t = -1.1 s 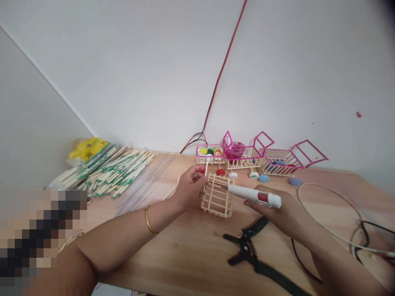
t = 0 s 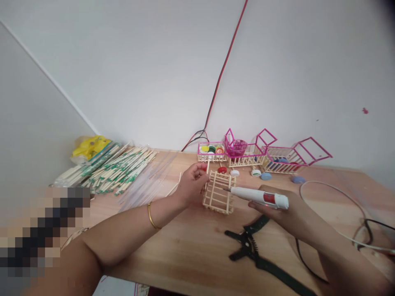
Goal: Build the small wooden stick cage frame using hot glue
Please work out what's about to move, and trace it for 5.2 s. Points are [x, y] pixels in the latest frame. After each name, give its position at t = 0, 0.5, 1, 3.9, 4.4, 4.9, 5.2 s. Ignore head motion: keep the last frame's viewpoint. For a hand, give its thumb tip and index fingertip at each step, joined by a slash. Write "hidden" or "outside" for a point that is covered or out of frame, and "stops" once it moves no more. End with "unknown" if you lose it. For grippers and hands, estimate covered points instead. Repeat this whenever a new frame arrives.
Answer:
white hot glue gun: [260, 197] [256, 202] hidden hidden hidden [280, 188] [280, 189]
thin wooden stick: [208, 168] [208, 169] [208, 169] [221, 187] [221, 187] [222, 190] [223, 192]
left hand: [210, 176]/[208, 169] [209, 177]/[208, 169] [209, 178]/[208, 169] [220, 191]/[219, 191] [221, 192]/[220, 191] [221, 182]/[221, 182] [219, 217]/[237, 169]

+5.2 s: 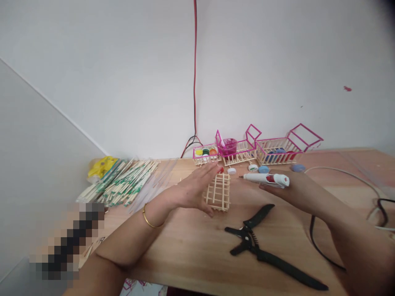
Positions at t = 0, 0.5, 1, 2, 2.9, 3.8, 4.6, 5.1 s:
white hot glue gun: [267, 179] [267, 180] [266, 179] [269, 193] [284, 191] stops
wooden stick cage frame: [218, 192] [218, 192] [218, 192] [216, 191] [222, 177] [229, 174] [225, 190] [224, 190]
left hand: [214, 213]/[224, 167] [217, 210]/[224, 171] [217, 212]/[224, 171] [207, 186]/[205, 176] [215, 187]/[217, 170] [220, 206]/[218, 161] [216, 211]/[220, 169] [216, 211]/[219, 168]
right hand: [261, 183]/[253, 177] [261, 183]/[254, 178] [262, 182]/[260, 181] [282, 198]/[270, 187] [235, 198]/[238, 181] [242, 194]/[241, 180] [237, 206]/[233, 191] [237, 205]/[233, 190]

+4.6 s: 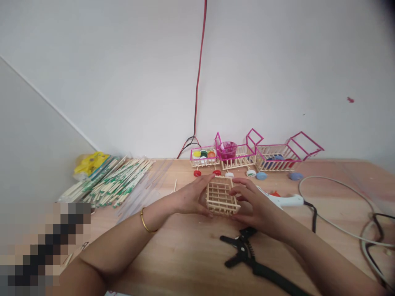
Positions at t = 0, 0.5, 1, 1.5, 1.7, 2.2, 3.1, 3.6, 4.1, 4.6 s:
wooden stick cage frame: [222, 197] [221, 196] [222, 196] [219, 198] [218, 198] [219, 196] [211, 194] [207, 199] stops
thin wooden stick: [175, 186] [175, 186] [175, 186] [175, 186] [175, 186] [175, 186] [175, 186] [175, 186] [166, 198] [184, 175]
left hand: [212, 219]/[218, 174] [212, 218]/[217, 173] [213, 217]/[220, 177] [208, 210]/[212, 202] [209, 206]/[210, 207] [213, 204]/[208, 205] [171, 178]/[173, 180] [162, 168]/[162, 168] [178, 189]/[175, 187] [190, 172]/[191, 174]
right hand: [234, 214]/[230, 197] [234, 213]/[231, 197] [234, 212]/[230, 196] [239, 210]/[239, 208] [238, 209]/[239, 210] [242, 201]/[243, 204] [237, 199]/[234, 198] [234, 200]/[230, 197] [235, 201]/[231, 194] [297, 165]/[296, 162]

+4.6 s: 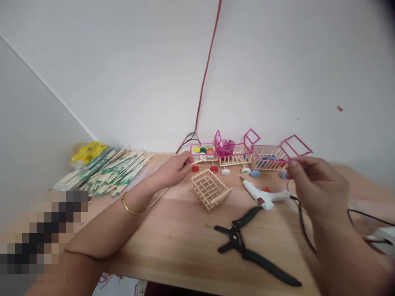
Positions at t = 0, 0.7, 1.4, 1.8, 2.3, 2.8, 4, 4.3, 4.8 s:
black cutting shears: [243, 241] [243, 241] [243, 241] [243, 241] [243, 241] [243, 241] [238, 196] [235, 202] [234, 209]
thin wooden stick: [190, 164] [220, 182] [211, 194] [226, 197] [184, 154] [126, 128] [202, 167] [215, 181] [224, 194]
left hand: [191, 165]/[192, 168] [215, 185]/[221, 190] [218, 188]/[219, 191] [227, 198]/[221, 204] [192, 149]/[190, 161] [155, 124]/[157, 129] [211, 172]/[212, 178] [222, 185]/[217, 195] [224, 203]/[226, 186]
right hand: [290, 163]/[289, 161] [251, 185]/[249, 185] [243, 192]/[242, 196] [243, 196]/[244, 202] [242, 210]/[245, 205] [271, 261]/[242, 216] [234, 207]/[224, 175] [240, 216]/[223, 183] [243, 223]/[220, 192]

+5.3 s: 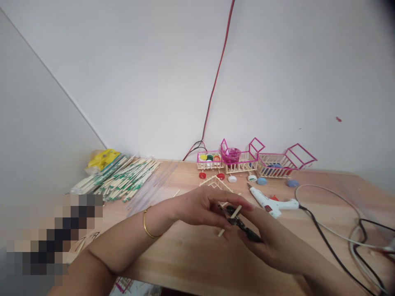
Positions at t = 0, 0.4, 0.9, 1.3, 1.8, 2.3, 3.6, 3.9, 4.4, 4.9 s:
black cutting shears: [241, 225] [242, 228] [241, 223] [241, 220] [244, 236] [238, 240] [242, 242] stops
thin wooden stick: [230, 220] [232, 224] [231, 216] [232, 210] [217, 185] [219, 193] [232, 205] [234, 205] [234, 203] [235, 207]
left hand: [236, 232]/[256, 209] [240, 239]/[257, 216] [235, 233]/[250, 202] [233, 230]/[247, 199] [220, 195]/[225, 181] [227, 191]/[225, 183] [241, 202]/[232, 192] [240, 200]/[231, 191] [243, 204]/[236, 196] [243, 204]/[236, 202]
right hand: [246, 234]/[225, 204] [244, 235]/[227, 208] [245, 234]/[229, 208] [246, 234]/[227, 209] [263, 250]/[238, 230] [243, 250]/[233, 227] [237, 219]/[235, 209] [237, 215]/[239, 213] stops

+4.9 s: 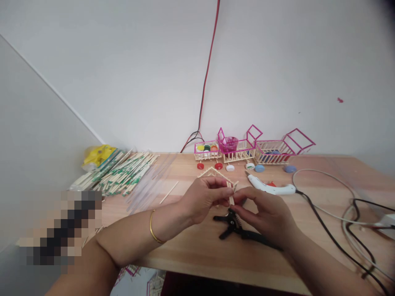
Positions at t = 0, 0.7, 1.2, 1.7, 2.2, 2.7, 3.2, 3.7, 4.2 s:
thin wooden stick: [231, 195] [231, 194] [230, 195] [223, 181] [229, 189] [226, 190] [232, 200] [236, 199] [237, 201]
left hand: [238, 191]/[232, 190] [239, 193]/[233, 192] [240, 194]/[232, 196] [232, 184]/[225, 185] [234, 193]/[234, 196] [235, 189]/[227, 190] [236, 204]/[235, 207] [237, 199]/[241, 198] [235, 199]/[240, 198]
right hand: [235, 204]/[235, 202] [236, 203]/[235, 203] [236, 205]/[235, 206] [254, 188]/[253, 185] [246, 190]/[242, 187] [241, 198]/[240, 194] [237, 201]/[235, 199] [240, 203]/[237, 195] [241, 205]/[238, 202]

